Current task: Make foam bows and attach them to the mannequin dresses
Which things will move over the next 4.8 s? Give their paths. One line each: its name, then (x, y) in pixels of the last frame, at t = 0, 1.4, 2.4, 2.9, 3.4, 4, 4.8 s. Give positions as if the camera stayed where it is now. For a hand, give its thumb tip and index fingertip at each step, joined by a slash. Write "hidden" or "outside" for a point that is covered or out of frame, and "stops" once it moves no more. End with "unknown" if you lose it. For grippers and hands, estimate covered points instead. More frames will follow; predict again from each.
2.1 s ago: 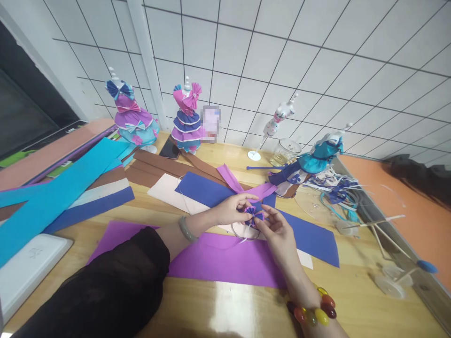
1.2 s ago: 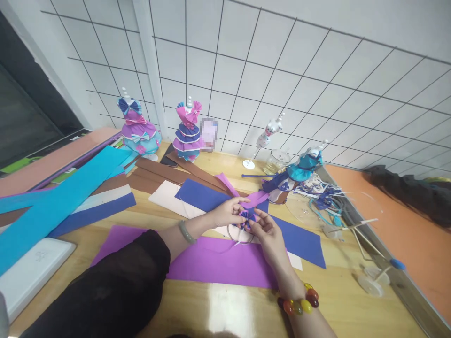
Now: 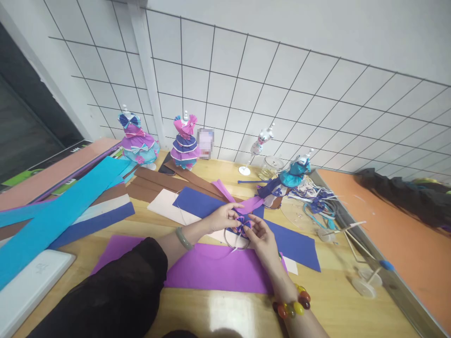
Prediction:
small blue and purple foam bow: (243, 223) (244, 223) (257, 218) (283, 210) (285, 211) (271, 213) (267, 213)
left hand: (245, 225)/(246, 209) (243, 227)/(245, 209) (249, 220)/(248, 209) (265, 199)/(266, 195) unknown
right hand: (246, 227)/(249, 216) (245, 227)/(249, 216) (262, 221)/(264, 211) (289, 216)/(291, 210) (290, 215)/(290, 210) (276, 217)/(277, 212) (271, 216)/(272, 212)

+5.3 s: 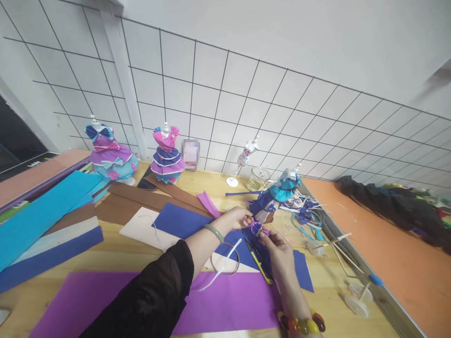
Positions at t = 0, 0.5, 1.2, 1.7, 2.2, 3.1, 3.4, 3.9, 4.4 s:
small blue and purple foam bow: (256, 228) (257, 228) (261, 226) (270, 224) (263, 220) (259, 218) stops
right hand: (261, 234)/(262, 229) (262, 234)/(263, 229) (265, 232)/(266, 227) (273, 229)/(274, 224) (267, 227)/(268, 222) (262, 223)/(265, 218) stops

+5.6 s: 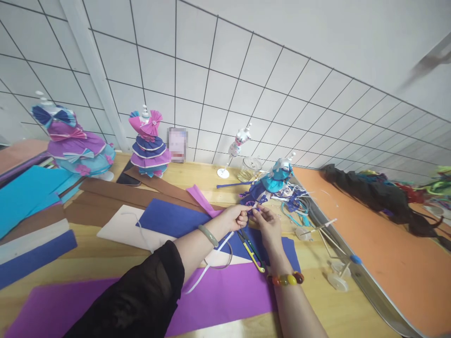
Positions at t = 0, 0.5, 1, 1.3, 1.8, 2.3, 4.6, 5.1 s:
left hand: (251, 209)/(250, 210) (251, 209)/(251, 211) (251, 209)/(250, 211) (251, 209)/(251, 210) (249, 208)/(246, 210) (247, 209)/(242, 210) (246, 208)/(243, 202) (247, 205)/(239, 199)
right hand: (254, 211)/(257, 206) (254, 210)/(256, 207) (254, 210)/(256, 207) (255, 211)/(257, 207) (256, 211)/(258, 207) (260, 213)/(262, 206) (290, 161)/(294, 153) (297, 152)/(292, 150)

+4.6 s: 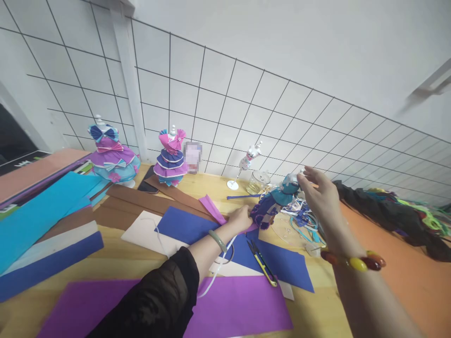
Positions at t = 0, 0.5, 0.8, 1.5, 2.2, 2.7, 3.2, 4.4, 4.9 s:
mini mannequin in teal and navy dress: (277, 199) (279, 196) (292, 184) (305, 178) (296, 181) (292, 183) (289, 184) (281, 186) (277, 188)
left hand: (257, 219)/(253, 213) (257, 217)/(249, 211) (252, 208)/(248, 200) (263, 199)/(254, 189) (257, 199)/(256, 196) (261, 202)/(260, 199) (260, 202)/(257, 199) (250, 195)/(249, 196) (250, 195)/(248, 197)
right hand: (299, 176)/(302, 169) (305, 168)/(300, 166) (327, 153)/(322, 151) (350, 141)/(345, 140) (338, 147)/(331, 147) (327, 149)/(323, 149) (324, 152)/(322, 152) (316, 154)/(314, 156) (311, 156)/(308, 158)

